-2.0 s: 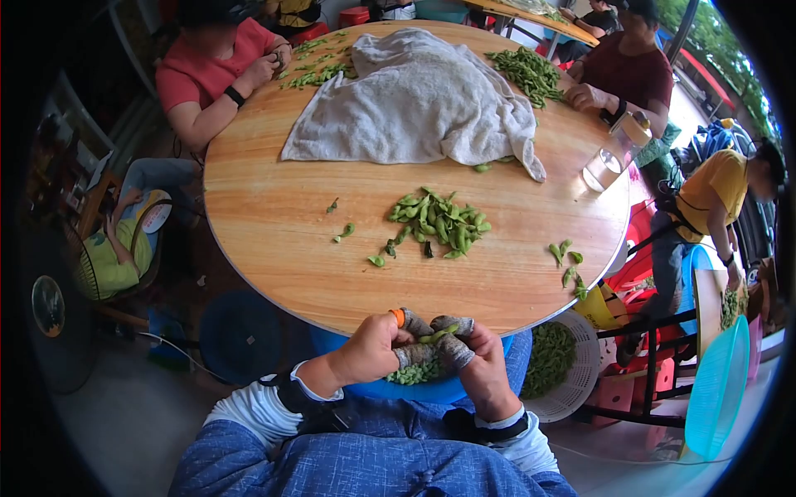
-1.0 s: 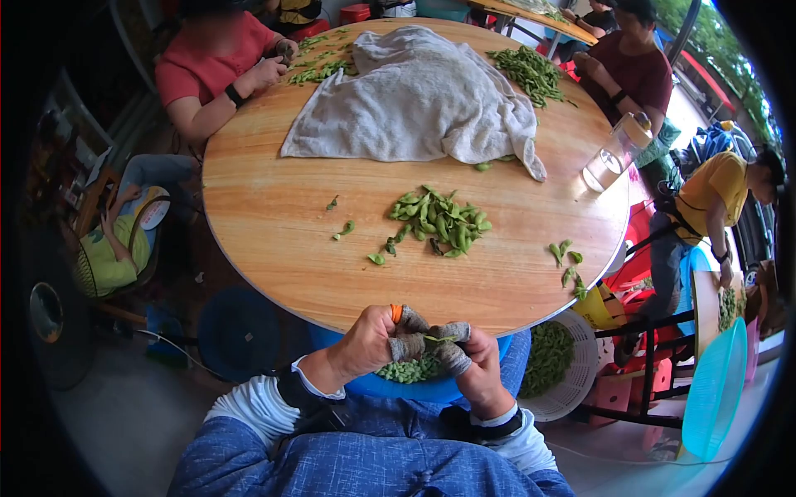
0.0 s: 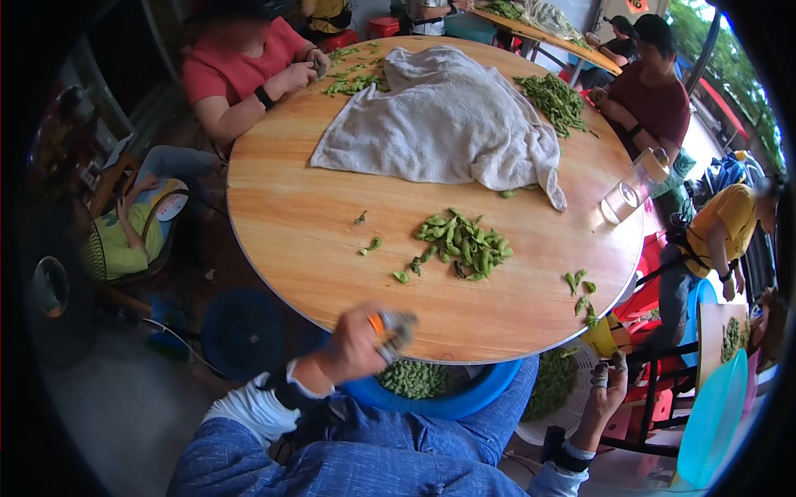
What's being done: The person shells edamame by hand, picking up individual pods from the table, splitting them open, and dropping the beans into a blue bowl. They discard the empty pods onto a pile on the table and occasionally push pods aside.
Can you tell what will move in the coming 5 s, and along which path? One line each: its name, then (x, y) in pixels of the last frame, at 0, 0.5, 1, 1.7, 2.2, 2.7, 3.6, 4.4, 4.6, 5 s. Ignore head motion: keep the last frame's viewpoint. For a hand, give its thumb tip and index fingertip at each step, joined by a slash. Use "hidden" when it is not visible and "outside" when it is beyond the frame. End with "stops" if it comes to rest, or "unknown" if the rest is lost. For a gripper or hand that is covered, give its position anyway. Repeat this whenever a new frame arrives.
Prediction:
bunch of green and dark pod scraps: (391, 256) (395, 267) (408, 270) (404, 271) (493, 319) hidden hidden hidden hidden hidden
short green edamame pod: (506, 194) (506, 194) (506, 194) (506, 194) (506, 194) (506, 194) (506, 194) (506, 194) (506, 194) (488, 221)
left hand: (408, 337)/(414, 314) (384, 256)/(389, 237) (368, 252)/(372, 241) (376, 306)/(375, 290) (377, 308)/(381, 292) (403, 359)/(405, 343) (405, 343)/(407, 334) (404, 333)/(408, 327) (399, 331)/(403, 325) (399, 334)/(400, 326)
right hand: (603, 367)/(617, 351) (570, 369)/(578, 354) (575, 372)/(582, 358) (426, 296)/(415, 271) (501, 328)/(482, 309) (550, 329)/(543, 307) (622, 341)/(626, 324) (566, 266)/(567, 248) (520, 210)/(517, 201) (497, 223)/(491, 209)

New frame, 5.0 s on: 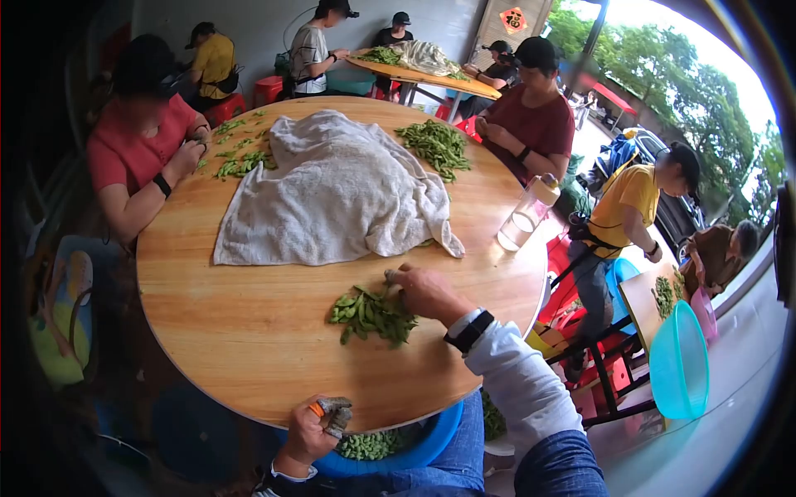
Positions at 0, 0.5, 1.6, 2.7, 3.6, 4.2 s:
green edamame pod: hidden hidden hidden (403, 334) (416, 410) (413, 417)
short green edamame pod: (393, 288) (403, 335) hidden hidden hidden hidden
left hand: (345, 415)/(343, 407) outside/(342, 474) (347, 432)/(343, 402) (391, 325)/(396, 320) (401, 404)/(399, 393) (400, 428)/(400, 431)
right hand: (403, 289)/(394, 278) (413, 339)/(406, 327) (439, 376)/(436, 363) (439, 374)/(440, 361) (435, 408)/(424, 390) (431, 424)/(415, 417)

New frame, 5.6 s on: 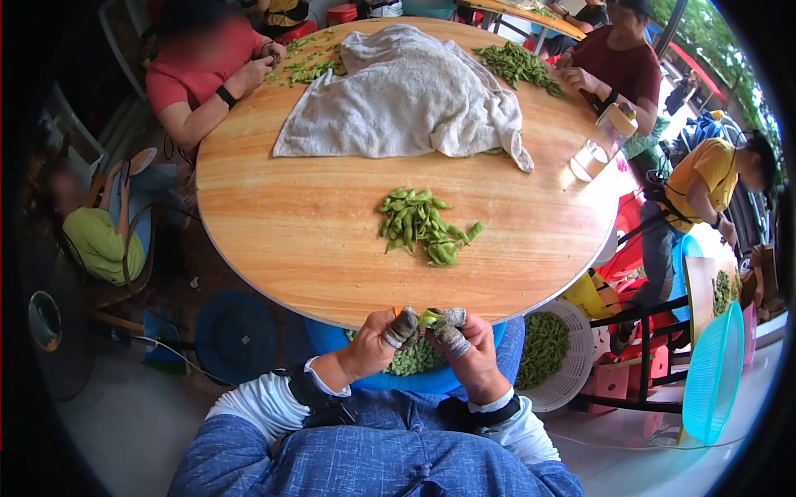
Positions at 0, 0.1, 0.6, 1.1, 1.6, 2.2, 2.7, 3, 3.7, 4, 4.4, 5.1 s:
green edamame pod: (429, 318) (429, 317) (419, 326) (421, 333) (455, 353) hidden hidden hidden hidden hidden hidden hidden
green edamame pod: hidden hidden hidden hidden hidden (435, 260) (433, 309) (432, 312) (428, 317) (421, 319) (414, 321) (485, 339)
left hand: (412, 319)/(420, 333) (403, 305)/(418, 333) (432, 328)/(423, 331) (418, 333)/(420, 343) (438, 358)/(449, 354) (430, 263)/(433, 254) (426, 322)/(430, 306) (421, 327)/(417, 314) (396, 340)/(408, 321) (408, 333)/(411, 328) (414, 329)/(409, 332) (385, 311)/(401, 306)
right hand: (442, 331)/(433, 317) (441, 331)/(433, 317) (436, 331)/(427, 321) (431, 350)/(421, 340) (477, 356)/(474, 345) (501, 322)/(503, 303) (446, 315)/(439, 299) (446, 326)/(434, 314) (437, 325)/(425, 318) (433, 327)/(423, 319) (424, 334)/(417, 322) (493, 340)/(491, 330)

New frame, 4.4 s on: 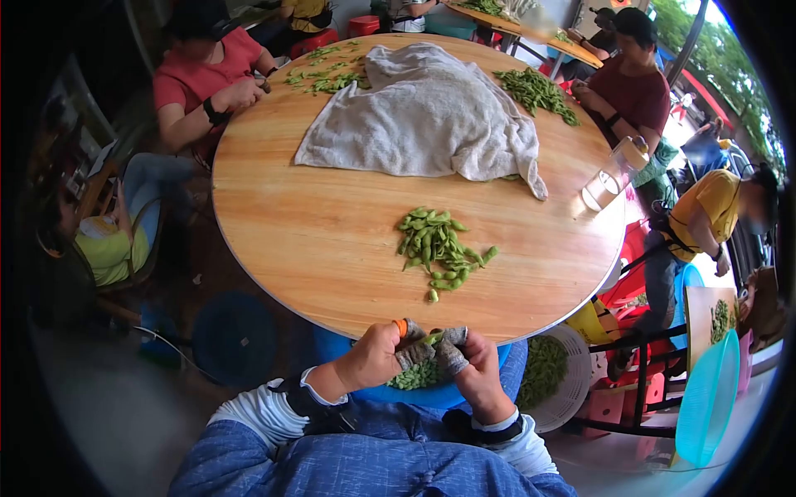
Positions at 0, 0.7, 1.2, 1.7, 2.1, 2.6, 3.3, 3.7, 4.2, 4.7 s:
green edamame pod: (432, 338) (495, 358) hidden hidden hidden hidden hidden hidden hidden hidden
green edamame pod: hidden hidden hidden (444, 277) (447, 305) (447, 334) (447, 340) (443, 340) (443, 341) (438, 334)
left hand: (431, 346)/(426, 348) (403, 327)/(418, 323) (424, 363)/(421, 352) (439, 277)/(436, 270) (442, 308)/(442, 304) (442, 335)/(439, 332) (440, 341)/(437, 338) (424, 356)/(436, 334) (430, 347)/(441, 332) (431, 331)/(434, 332)
right hand: (439, 351)/(434, 339) (502, 360)/(501, 350) (557, 365)/(558, 363) (545, 360)/(546, 353) (469, 333)/(464, 320) (460, 338)/(448, 334) (457, 342)/(448, 332) (455, 344)/(448, 336) (457, 346)/(448, 336) (451, 349)/(443, 339)

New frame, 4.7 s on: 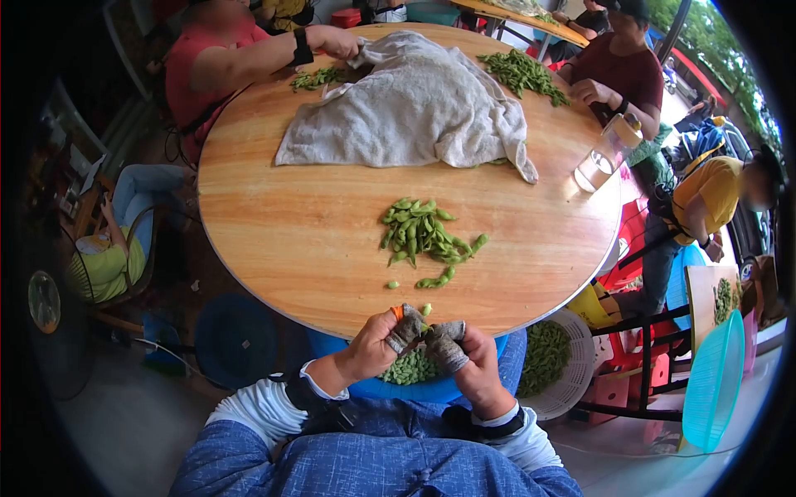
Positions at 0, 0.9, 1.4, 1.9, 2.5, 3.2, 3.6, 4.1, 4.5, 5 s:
green edamame pod: (425, 331) (427, 342) (424, 345) (425, 349) (426, 352) (425, 338) (422, 335) (427, 321) (428, 332) (429, 333)
left hand: (417, 328)/(422, 328) (418, 352)/(416, 339) (421, 343)/(409, 362) (424, 351)/(408, 361) (419, 344)/(409, 365) (422, 344)/(427, 329) (413, 337)/(423, 324) (423, 329)/(430, 332) (422, 345)/(420, 335) (412, 353)/(417, 328)

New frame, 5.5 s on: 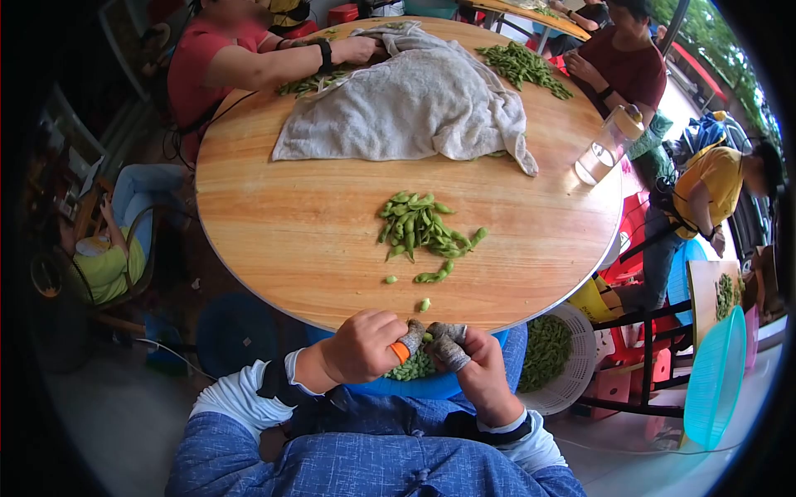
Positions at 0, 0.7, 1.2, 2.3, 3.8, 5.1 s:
left hand: (398, 351)/(388, 349) (413, 352)/(417, 340) (421, 341)/(421, 327) (411, 347)/(412, 326) (409, 339)/(413, 326) (395, 355)/(405, 336)
right hand: (439, 343)/(430, 338) (438, 347)/(431, 337) (436, 343)/(430, 333) (429, 352)/(424, 345) (429, 340)/(426, 330) (422, 352)/(419, 345)

